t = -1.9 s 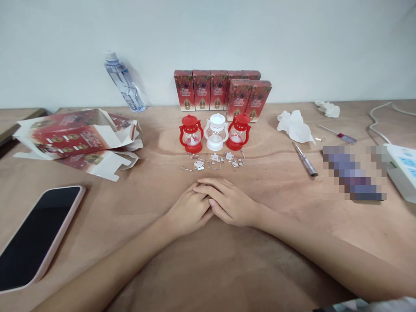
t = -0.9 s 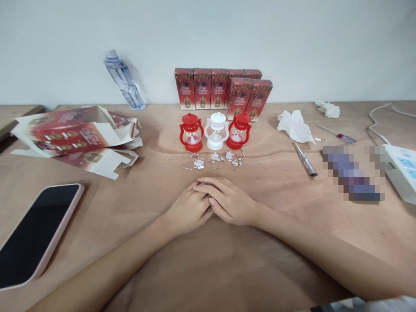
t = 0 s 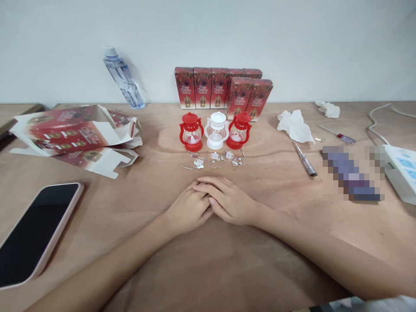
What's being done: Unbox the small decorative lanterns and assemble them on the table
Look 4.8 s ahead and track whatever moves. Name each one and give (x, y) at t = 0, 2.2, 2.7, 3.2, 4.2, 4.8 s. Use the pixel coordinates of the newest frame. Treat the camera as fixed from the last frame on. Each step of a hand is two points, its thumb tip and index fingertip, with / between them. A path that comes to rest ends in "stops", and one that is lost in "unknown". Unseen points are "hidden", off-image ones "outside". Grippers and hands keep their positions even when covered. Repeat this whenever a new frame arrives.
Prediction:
red printed lantern box: (239, 95) (212, 180) (199, 185) (193, 196) stops
right hand: (210, 200)/(193, 189) (243, 177)/(240, 158) (227, 191)/(224, 170) (224, 192)/(217, 173) (239, 184)/(227, 171) (223, 190)/(227, 198)

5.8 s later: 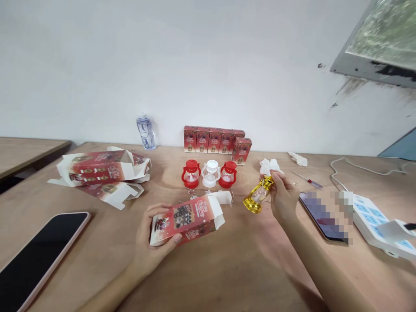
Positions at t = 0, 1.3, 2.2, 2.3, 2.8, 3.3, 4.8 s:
red printed lantern box: (187, 220) (199, 239) (203, 227) (203, 227) (206, 224) (202, 225) (202, 225)
left hand: (177, 229)/(168, 215) (185, 262)/(184, 209) (168, 236)/(174, 229) (168, 235)/(178, 230) (180, 243)/(184, 234) (188, 247)/(193, 232) (177, 234)/(177, 227)
right hand: (272, 176)/(269, 176) (212, 242)/(214, 216) (226, 227)/(222, 206) (227, 226)/(222, 206) (227, 225)/(224, 204) (212, 238)/(217, 214) (228, 228)/(219, 224)

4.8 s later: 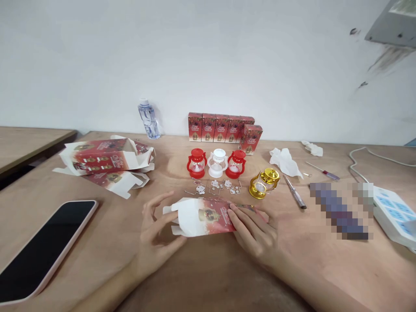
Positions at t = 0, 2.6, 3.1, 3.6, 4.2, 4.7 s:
red printed lantern box: (209, 217) (133, 131) stops
gold mini lantern: (264, 183) (266, 182) (269, 185) (242, 228) (217, 216) (206, 208)
right hand: (237, 221)/(228, 215) (256, 185)/(274, 170) (263, 186)/(283, 176) (247, 227)/(254, 202) (228, 224)/(239, 197) (233, 214)/(238, 224)

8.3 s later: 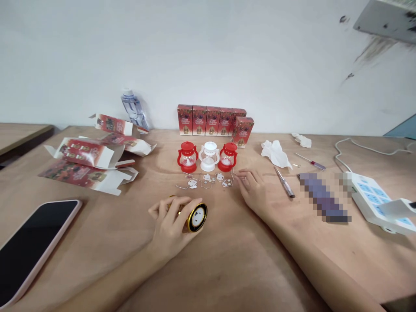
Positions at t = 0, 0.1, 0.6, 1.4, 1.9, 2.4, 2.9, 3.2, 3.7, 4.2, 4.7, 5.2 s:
small white battery cover: (198, 217) (200, 219) (201, 220) (205, 218) (207, 217) (226, 189) (237, 172) stops
right hand: (238, 180)/(236, 180) (230, 191)/(228, 190) (205, 223)/(203, 224) (208, 226)/(204, 231) (214, 224)/(212, 226) (242, 174)/(241, 175) (205, 215)/(203, 215) (205, 216)/(202, 215) (206, 217)/(203, 218) stops

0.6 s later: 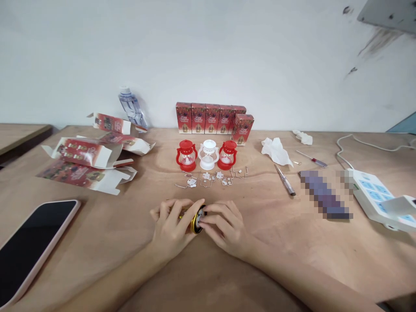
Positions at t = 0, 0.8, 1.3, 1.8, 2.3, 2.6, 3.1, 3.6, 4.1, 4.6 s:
small white battery cover: (200, 219) (204, 217) (207, 216) (225, 188) (236, 170) stops
right hand: (204, 223)/(202, 223) (207, 225)/(203, 230) (213, 223)/(211, 225) (241, 172)/(240, 174) (204, 214)/(202, 214) (204, 215)/(201, 215) (205, 216)/(202, 217) stops

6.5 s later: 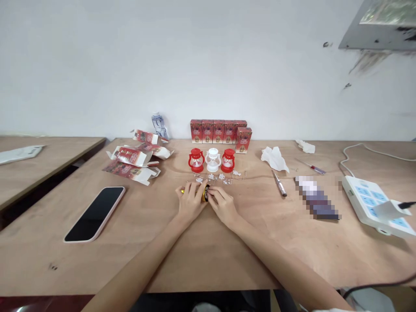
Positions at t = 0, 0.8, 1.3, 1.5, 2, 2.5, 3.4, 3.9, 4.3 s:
gold mini lantern: (196, 192) (197, 191) (196, 192) (196, 192) (201, 187) (198, 186) (206, 195) (205, 194) (213, 192)
left hand: (205, 192)/(206, 181) (207, 191)/(208, 181) (206, 191)/(206, 181) (206, 191)/(205, 181) (210, 194)/(221, 192) (207, 192)/(210, 186) (211, 202)/(221, 199) (212, 201)/(220, 198) (216, 206)/(226, 204)

